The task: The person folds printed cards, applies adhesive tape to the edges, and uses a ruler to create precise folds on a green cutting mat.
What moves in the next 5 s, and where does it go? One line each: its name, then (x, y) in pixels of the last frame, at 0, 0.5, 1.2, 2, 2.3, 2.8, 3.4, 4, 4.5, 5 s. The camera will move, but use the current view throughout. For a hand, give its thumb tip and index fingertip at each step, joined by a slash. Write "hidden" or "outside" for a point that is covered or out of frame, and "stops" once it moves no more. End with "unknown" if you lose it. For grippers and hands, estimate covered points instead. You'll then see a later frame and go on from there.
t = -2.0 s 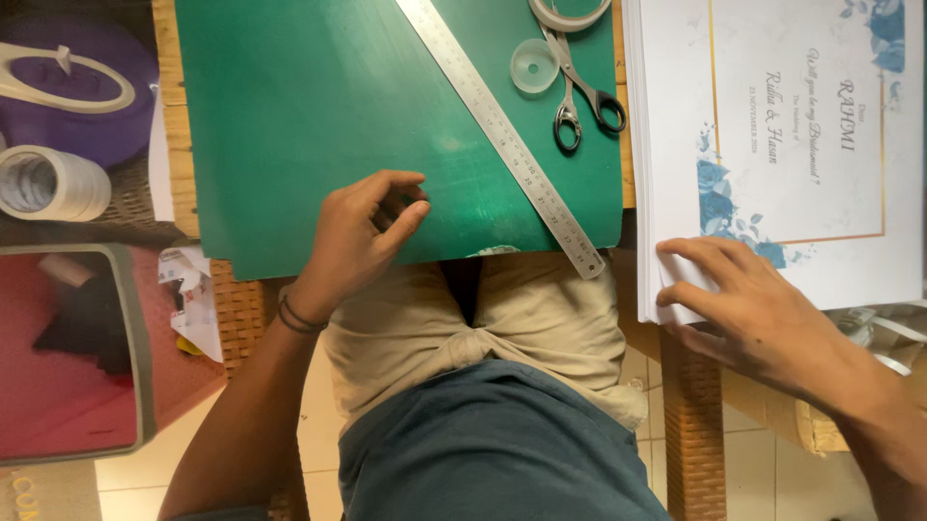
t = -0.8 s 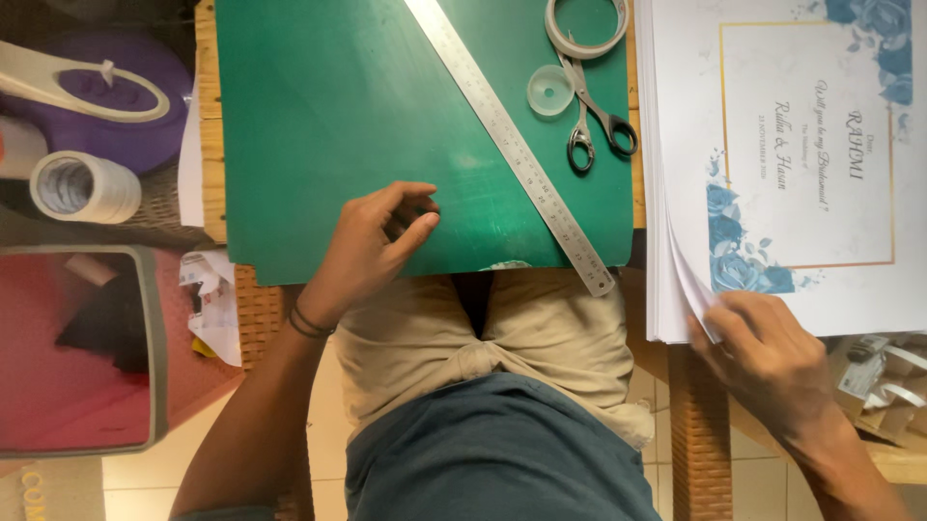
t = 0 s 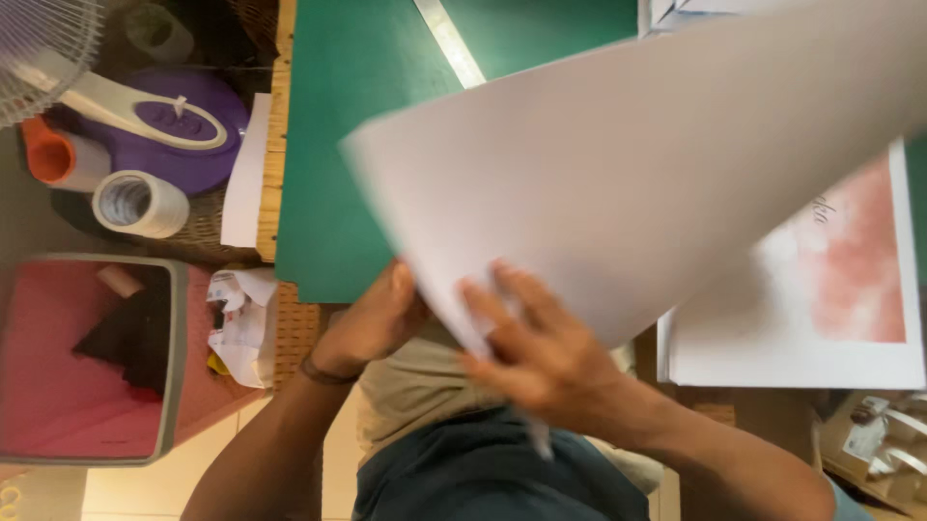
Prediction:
printed card with blue roses: (608, 188) (341, 309) (326, 272) (344, 258) (356, 259) (356, 259) (355, 253) (340, 238) (341, 249) (342, 251)
thin white tape roll: (603, 85) (587, 77) (524, 222) (525, 334) (536, 336) (547, 327) (544, 326) (543, 323) (535, 300) (527, 304)
black-handled scissors: (596, 154) (596, 154) (596, 154) (596, 154) (596, 154) (596, 154) (596, 154) (596, 154) (596, 154) (611, 140)
left hand: (415, 271)/(461, 251) (164, 328)/(186, 316) (157, 267)/(111, 242) (409, 83)/(407, 86) (414, 84)/(407, 86) (411, 82)/(402, 83) (412, 73)/(390, 57) (484, 247)/(498, 229) (523, 286)/(529, 274) (524, 285)/(533, 276)
right hand: (491, 353)/(468, 341) (588, 106)/(594, 97) (552, 276)/(540, 261) (527, 357)/(526, 314) (536, 339)/(529, 323) (542, 333)/(536, 323) (540, 333)/(534, 325) (537, 334)/(530, 312) (581, 236)/(597, 209) (619, 179)/(615, 158)

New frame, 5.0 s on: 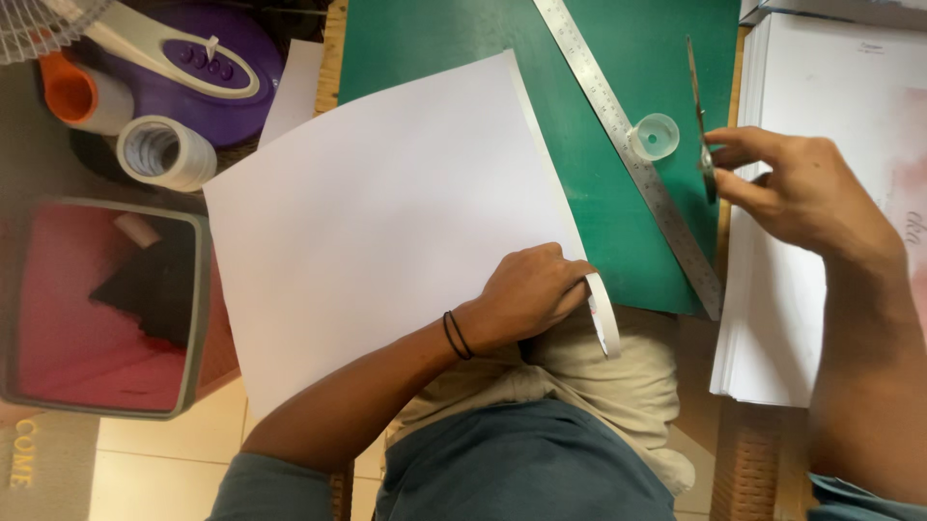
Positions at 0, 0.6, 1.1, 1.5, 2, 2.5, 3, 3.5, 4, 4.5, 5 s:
printed card with blue roses: hidden hidden hidden hidden hidden hidden (523, 174) (531, 221) (524, 220) (524, 214) (528, 204)
printed card with blue roses: (394, 232) (390, 231) (386, 229) (380, 232) (387, 244) (386, 237) (376, 233) (400, 253) (409, 239) (412, 232) (415, 228)
thin white tape roll: (601, 314) (613, 306) (620, 285) (608, 290) (620, 325) (616, 312) (582, 331) (605, 341) (616, 329) (613, 327) (612, 314)
black-handled scissors: (702, 137) (685, 190) (648, 283) (687, 173) (658, 131) stops
left hand: (584, 286)/(593, 277) (589, 279)/(578, 282) (592, 264)/(569, 265) (585, 265)/(573, 261) (588, 316)/(575, 302) (578, 300)/(595, 277) (567, 264)/(571, 276) (494, 60)/(489, 61) (482, 50)/(477, 54) (489, 46)/(467, 29) (500, 77)/(491, 66)
right hand: (705, 182)/(700, 158) (711, 224)/(692, 180) (710, 292)/(666, 260) (714, 207)/(713, 162) (644, 295)/(633, 310) (578, 354)/(575, 334) (576, 369)/(562, 354) (587, 351)/(586, 321) (594, 339)/(586, 317) (595, 331)/(588, 313) (590, 324)/(583, 298)

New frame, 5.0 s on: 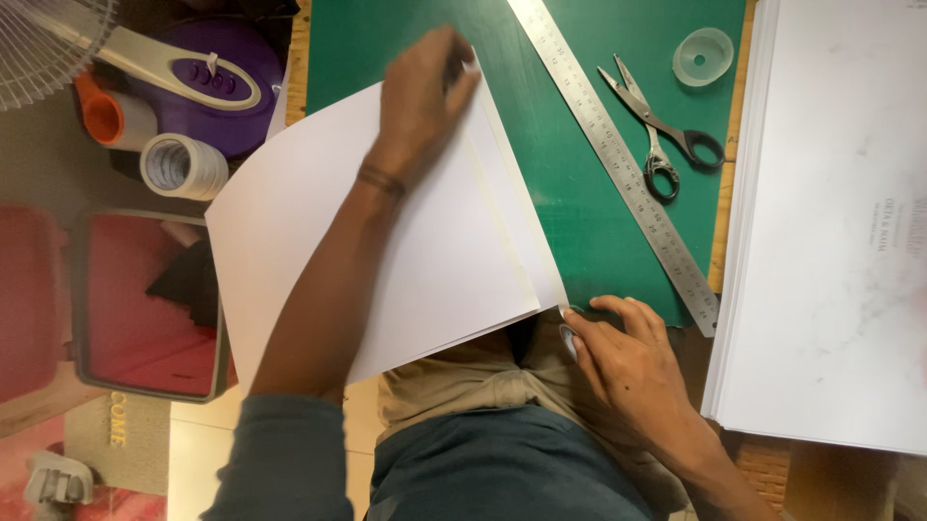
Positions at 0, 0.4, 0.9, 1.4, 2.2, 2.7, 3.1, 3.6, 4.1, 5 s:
printed card with blue roses: (519, 210) (512, 187) (521, 184) (515, 173) (515, 172) (504, 172) (513, 232) (541, 322) outside hidden
printed card with blue roses: (398, 239) (359, 243) (353, 247) (349, 247) (343, 260) (343, 261) (368, 213) (408, 183) (469, 274) outside
thin white tape roll: (574, 340) (593, 353) (583, 331) (605, 311) (566, 308) (724, 19) stops
black-handled scissors: (652, 122) (652, 122) (658, 146) (637, 273) (593, 219) stops
left hand: (481, 79)/(469, 70) (569, 331)/(576, 300) (569, 304)/(574, 290) (573, 284)/(557, 284) (556, 287)/(562, 273) (543, 362)/(518, 245) (277, 255)/(308, 223) (275, 338)/(289, 330) (179, 400)/(175, 333) (117, 461)/(18, 405)
right hand: (575, 340)/(568, 312) (580, 347)/(580, 320) (689, 190)/(700, 145) (722, 272)/(675, 235) (604, 319)/(603, 307) (567, 222)/(551, 183) (580, 246)/(578, 199) (551, 418)/(541, 402) (652, 245)/(640, 223) outside

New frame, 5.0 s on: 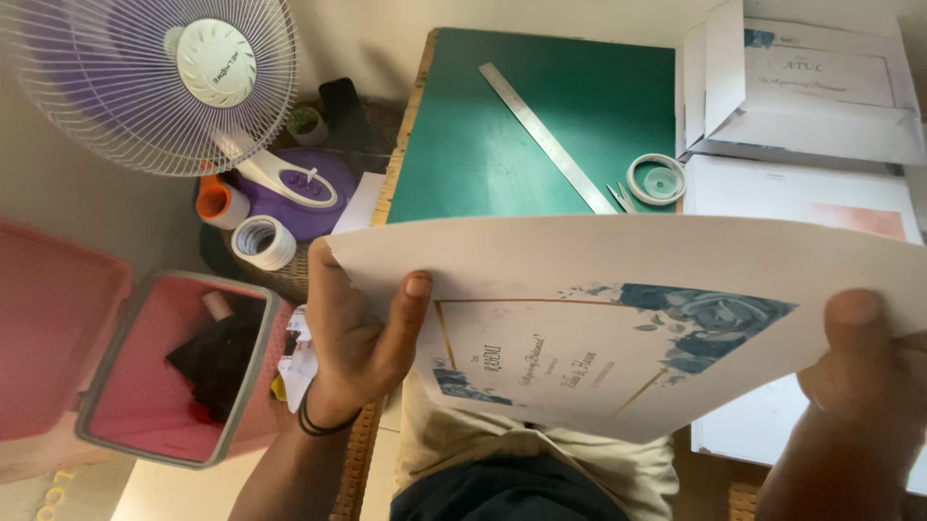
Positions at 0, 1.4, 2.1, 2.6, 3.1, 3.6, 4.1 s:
printed card with blue roses: (579, 333) (501, 326) (514, 300) (512, 313) stops
steel ruler: (558, 152) (549, 120) (573, 171) stops
left hand: (418, 278)/(386, 245) (407, 201)/(397, 197) (453, 202)/(453, 188) (429, 223)/(411, 198) (435, 229)/(416, 202) (448, 227)/(418, 201) (456, 230)/(419, 203)
right hand: (839, 306)/(810, 275) (523, 168)/(524, 151) (463, 200)/(467, 194) (558, 198)/(565, 195) (425, 186)/(430, 186) (424, 177)/(425, 171) (421, 187)/(424, 185)

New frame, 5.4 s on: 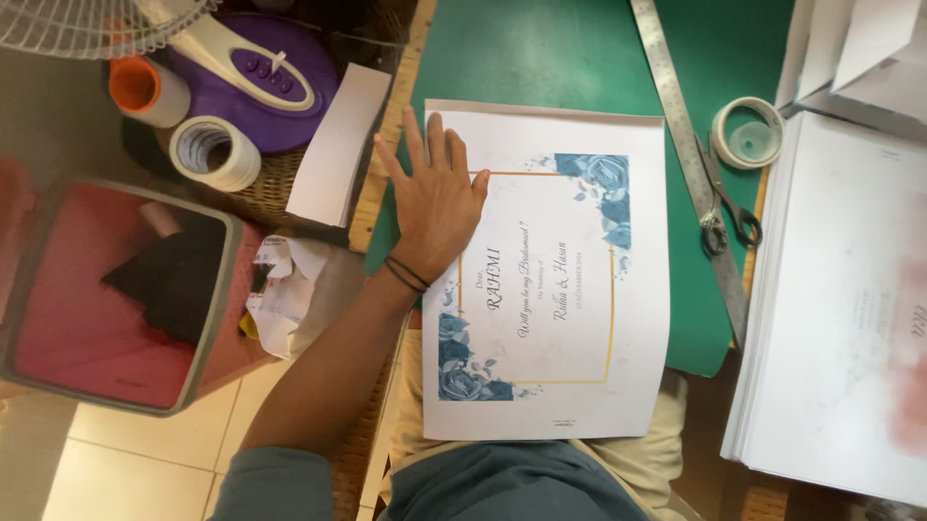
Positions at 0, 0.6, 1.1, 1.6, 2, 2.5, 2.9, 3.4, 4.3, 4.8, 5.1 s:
printed card with blue roses: hidden hidden hidden hidden (510, 228) (535, 279) (522, 280) (541, 278) (528, 283) (530, 277) (530, 273)
printed card with blue roses: (542, 275) (541, 296) (530, 287) (536, 233) hidden hidden hidden hidden hidden hidden hidden
left hand: (489, 175)/(450, 132) (501, 150)/(489, 126) (458, 167)/(422, 120) (415, 149)/(384, 98) (403, 138)/(397, 111) (438, 156)/(424, 128) (460, 129)/(446, 91) (468, 154)/(458, 115) (456, 172)/(419, 132) (466, 176)/(424, 130) (471, 175)/(425, 130)

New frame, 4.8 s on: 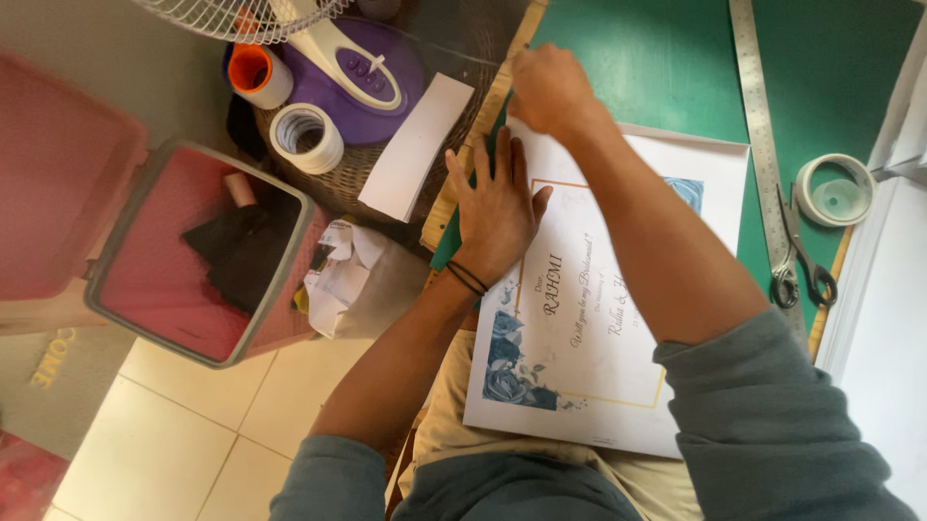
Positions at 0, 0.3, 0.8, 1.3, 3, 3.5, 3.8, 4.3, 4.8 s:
right hand: (514, 101)/(524, 87) (515, 108)/(519, 108) (519, 108)/(528, 110) (520, 127)/(525, 122) (868, 310)/(855, 288) unknown

